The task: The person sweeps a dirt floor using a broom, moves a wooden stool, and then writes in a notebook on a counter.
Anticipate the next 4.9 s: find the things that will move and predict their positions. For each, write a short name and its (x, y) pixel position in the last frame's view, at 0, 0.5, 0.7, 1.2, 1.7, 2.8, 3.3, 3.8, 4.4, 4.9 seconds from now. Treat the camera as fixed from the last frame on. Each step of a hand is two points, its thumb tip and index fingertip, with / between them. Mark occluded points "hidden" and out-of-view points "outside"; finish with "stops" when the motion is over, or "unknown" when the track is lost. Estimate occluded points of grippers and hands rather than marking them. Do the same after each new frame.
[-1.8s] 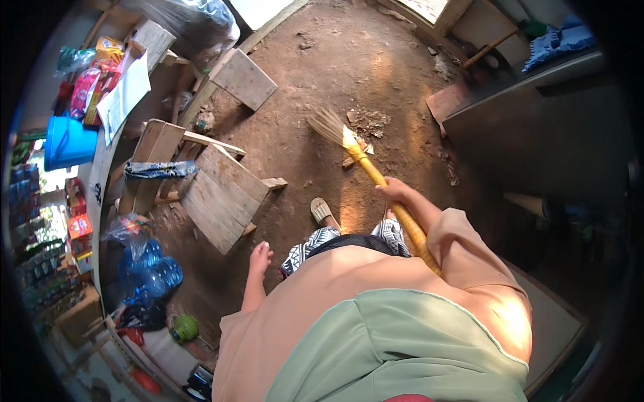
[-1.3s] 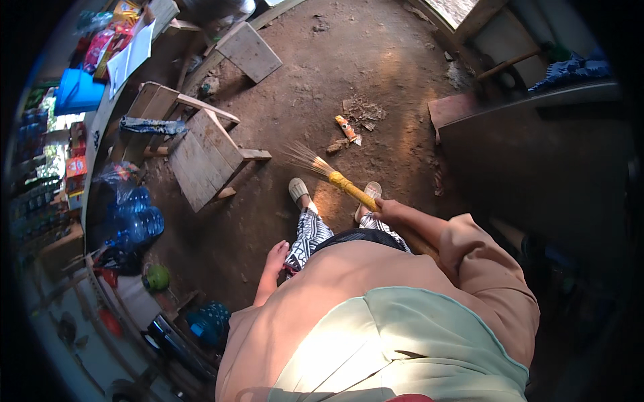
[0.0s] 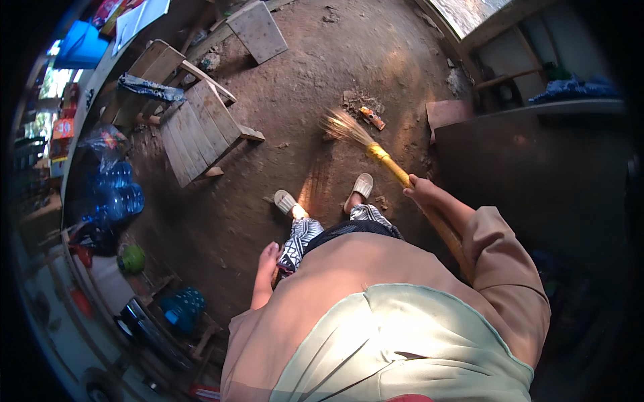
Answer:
yellow-handled stick broom: (402, 178) (365, 244) (375, 255) (337, 152) (457, 135) (375, 85) (413, 102) (388, 117) (370, 84) (372, 73)
left hand: (275, 245)/(278, 243) (227, 221)/(230, 221) (219, 196)/(222, 193) (315, 176)/(323, 105) (337, 135)/(342, 112) (322, 57)/(330, 44) (332, 114)/(351, 105) (282, 64)/(298, 49) (320, 55)/(321, 41) (309, 66)/(323, 60)
right hand: (405, 192)/(410, 183) (392, 259)/(395, 257) (397, 231)/(395, 235) (364, 142)/(371, 148) (368, 157)/(378, 148) (334, 108)/(338, 104) (358, 140)/(365, 136) (336, 136)/(345, 133) (331, 100)/(335, 97) (335, 100)/(341, 97)

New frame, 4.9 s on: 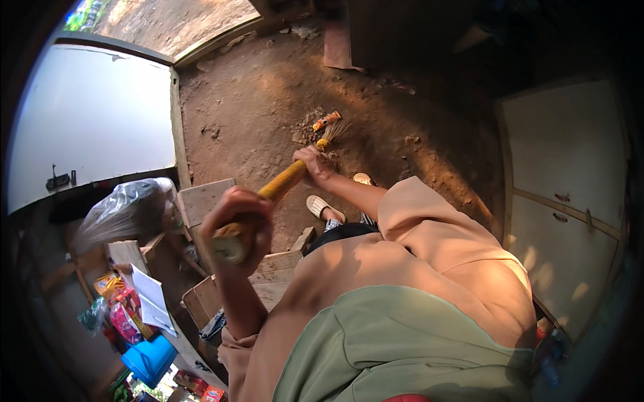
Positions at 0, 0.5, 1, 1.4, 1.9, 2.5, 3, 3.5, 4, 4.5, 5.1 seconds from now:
yellow-handled stick broom: (288, 178) (265, 207) (257, 240) (425, 50) (389, 54) (375, 36) (374, 44) (370, 25) hidden hidden hidden
left hand: (266, 223)/(263, 210) (242, 240)/(232, 231) (207, 332)/(137, 254) (221, 283)/(196, 245) (222, 298)/(208, 283) (225, 296)/(217, 287) (216, 284)/(211, 274) (180, 311)/(182, 308) (179, 312)/(177, 317) (174, 305)/(178, 312) (177, 329)/(179, 334)
right hand: (299, 169)/(297, 163) (290, 191)/(292, 184) (298, 197)/(298, 187) (388, 63)/(400, 68) (380, 15)/(391, 21) (365, 3)/(379, 6) (371, 57)/(382, 60) (313, 134)/(320, 131) (241, 142)/(247, 138) (206, 145)/(212, 142) (163, 270)/(170, 267)

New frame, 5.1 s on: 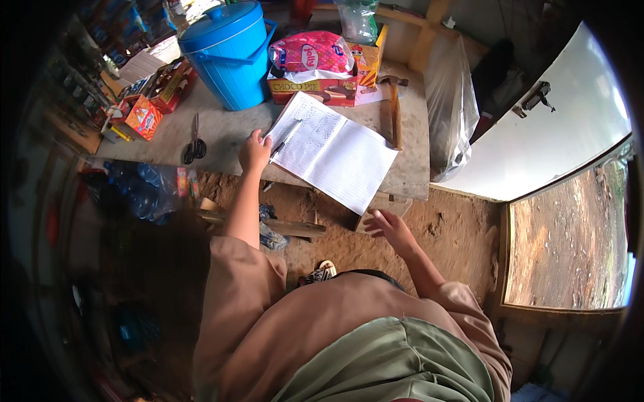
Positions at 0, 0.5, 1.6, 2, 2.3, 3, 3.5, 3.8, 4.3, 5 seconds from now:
open notebook: (330, 151) (328, 152) (330, 151) (349, 169) (342, 164) (344, 155) (341, 153) (347, 152) (346, 149) (353, 151)
ballpoint pen: (285, 139) (282, 153) (285, 145) (288, 136) (272, 152) (310, 171) (299, 175) (317, 184) (370, 143) (368, 136)
left hand: (270, 140)/(261, 133) (264, 162)/(256, 156) (276, 160)/(268, 158) (280, 157)/(276, 160) (270, 175)/(269, 180) (298, 197)/(300, 200) (291, 200)/(296, 200) (307, 209)/(311, 211) (331, 207)/(321, 202) (325, 190)/(328, 194)
right hand: (377, 213)/(370, 214) (383, 187)/(385, 187) (379, 178)/(375, 180) (408, 184)/(404, 190) (405, 180)/(404, 181) (395, 139)/(407, 135) (346, 197)/(338, 177) (364, 192)/(357, 174) (372, 158)/(369, 160) (378, 151)/(376, 139)

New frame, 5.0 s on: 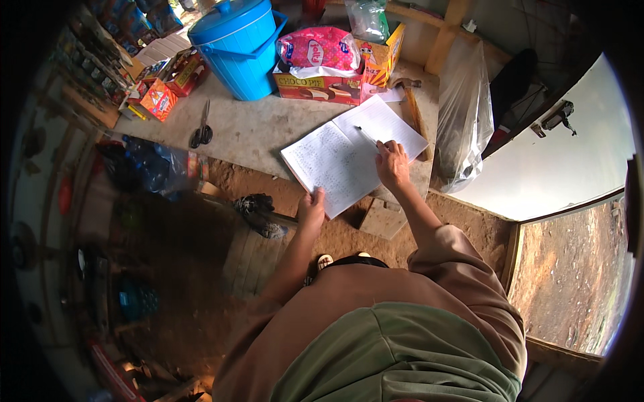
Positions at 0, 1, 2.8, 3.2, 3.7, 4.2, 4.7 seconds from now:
left hand: (321, 188)/(324, 192) (296, 268)/(299, 264) (253, 321)/(257, 315) (251, 320)/(253, 313) (252, 321)/(255, 315) (270, 398)/(271, 393) outside
right hand: (380, 155)/(380, 143) (388, 166)/(398, 146) (334, 279)/(341, 231) (322, 261)/(314, 252) (302, 247)/(313, 252) (225, 311)/(232, 309) (189, 383)/(195, 380)

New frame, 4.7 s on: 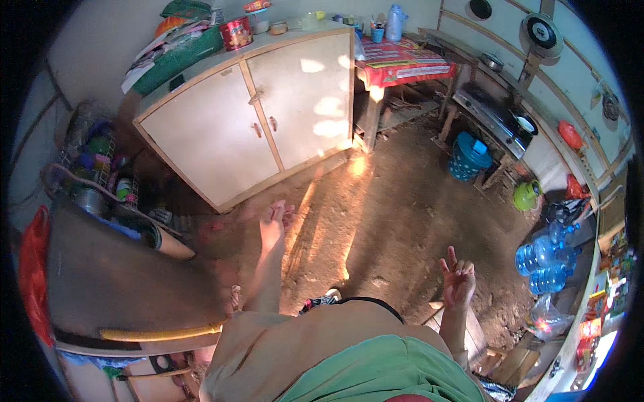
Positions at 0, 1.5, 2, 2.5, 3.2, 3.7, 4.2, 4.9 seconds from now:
left hand: (280, 205)/(284, 203) (176, 93)/(161, 93) (170, 99)/(151, 97) (170, 100)/(152, 98) (168, 103)/(149, 100) (222, 60)/(208, 53) (316, 58)/(302, 47) (385, 80)/(388, 68)
right hand: (467, 267)/(464, 274) (378, 92)/(380, 95) (363, 82)/(364, 86) (364, 83)/(365, 86) (363, 85)/(364, 88) (373, 89)/(374, 90) (411, 108)/(411, 106) (401, 183)/(404, 182)

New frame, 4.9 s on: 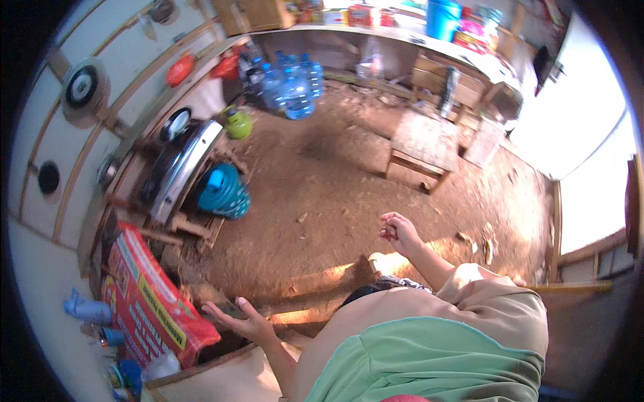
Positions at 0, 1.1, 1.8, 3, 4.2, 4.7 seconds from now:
left hand: (239, 300)/(208, 302) (440, 95)/(428, 80) (469, 73)/(464, 65) (498, 75)/(497, 77) (479, 66)/(478, 70) (479, 66)/(479, 70)
right hand: (387, 221)/(384, 218) (529, 184)/(523, 184) (530, 119)/(527, 121) (503, 70)/(501, 72) (497, 71)/(498, 71) (495, 71)/(496, 71)

